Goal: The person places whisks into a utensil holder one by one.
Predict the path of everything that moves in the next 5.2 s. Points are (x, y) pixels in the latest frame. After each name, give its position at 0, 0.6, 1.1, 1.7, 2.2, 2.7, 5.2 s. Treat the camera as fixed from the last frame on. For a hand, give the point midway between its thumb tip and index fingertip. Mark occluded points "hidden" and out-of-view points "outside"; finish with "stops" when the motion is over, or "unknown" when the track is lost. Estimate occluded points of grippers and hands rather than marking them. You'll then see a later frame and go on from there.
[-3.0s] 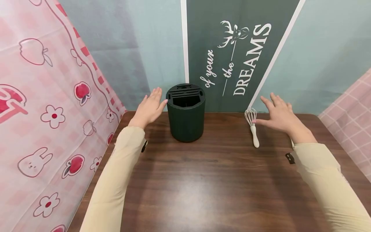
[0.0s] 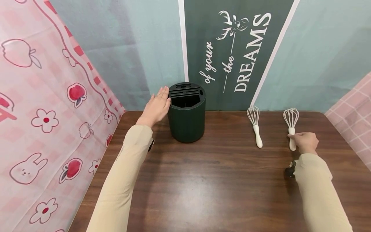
dark green utensil holder: (187, 114) (187, 114) (187, 114) (187, 114) hidden hidden (195, 113)
white whisk: (292, 130) (294, 132) (296, 134) (296, 131) hidden hidden (291, 119)

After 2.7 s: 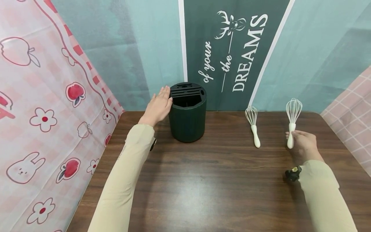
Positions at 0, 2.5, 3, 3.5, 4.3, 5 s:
dark green utensil holder: hidden (193, 112) hidden hidden (201, 113) (202, 113)

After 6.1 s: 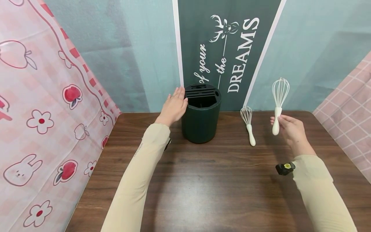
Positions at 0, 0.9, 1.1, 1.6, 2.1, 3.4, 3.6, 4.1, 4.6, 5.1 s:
dark green utensil holder: (201, 115) (204, 121) (205, 119) hidden hidden (213, 117) (213, 117) (213, 117) hidden hidden
white whisk: (278, 109) (279, 112) (277, 108) (265, 95) (260, 85) (260, 93) (260, 93) (257, 91) (253, 83) (249, 78)
right hand: (284, 116) (284, 120) (282, 116) (270, 102) (264, 92) (264, 101) (264, 101) (261, 100) (257, 91) (253, 86)

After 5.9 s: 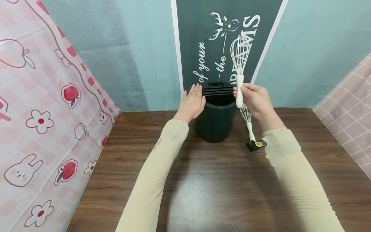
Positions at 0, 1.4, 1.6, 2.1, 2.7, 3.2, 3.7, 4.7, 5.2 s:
white whisk: (240, 75) (223, 75) (222, 75) (223, 82) (224, 85) (224, 89) (224, 90) (220, 86) (219, 87)
right hand: (243, 84) (222, 85) (222, 84) (222, 82) (222, 84) (224, 88) (226, 86) (223, 77) (223, 75)

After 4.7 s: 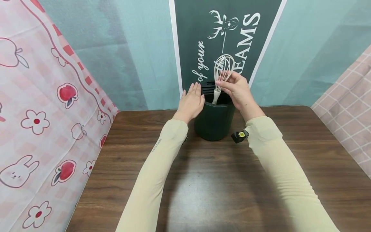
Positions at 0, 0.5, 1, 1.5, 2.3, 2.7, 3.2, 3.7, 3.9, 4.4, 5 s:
white whisk: (219, 85) (218, 86) (219, 90) (220, 96) (218, 102) stops
right hand: (222, 76) (222, 74) (224, 80) (229, 84) (226, 76) (228, 77) (233, 78) (239, 80) (242, 80) (250, 79) (259, 84)

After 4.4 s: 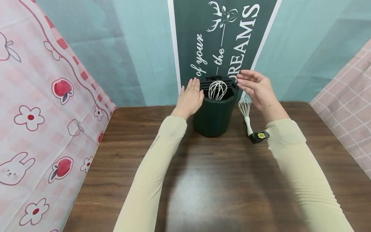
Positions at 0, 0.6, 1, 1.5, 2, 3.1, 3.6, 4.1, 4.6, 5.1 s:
right hand: (245, 75) (255, 80) (259, 89) (262, 97) (260, 101) (260, 122) (257, 123) (254, 121) (250, 123) (250, 126)

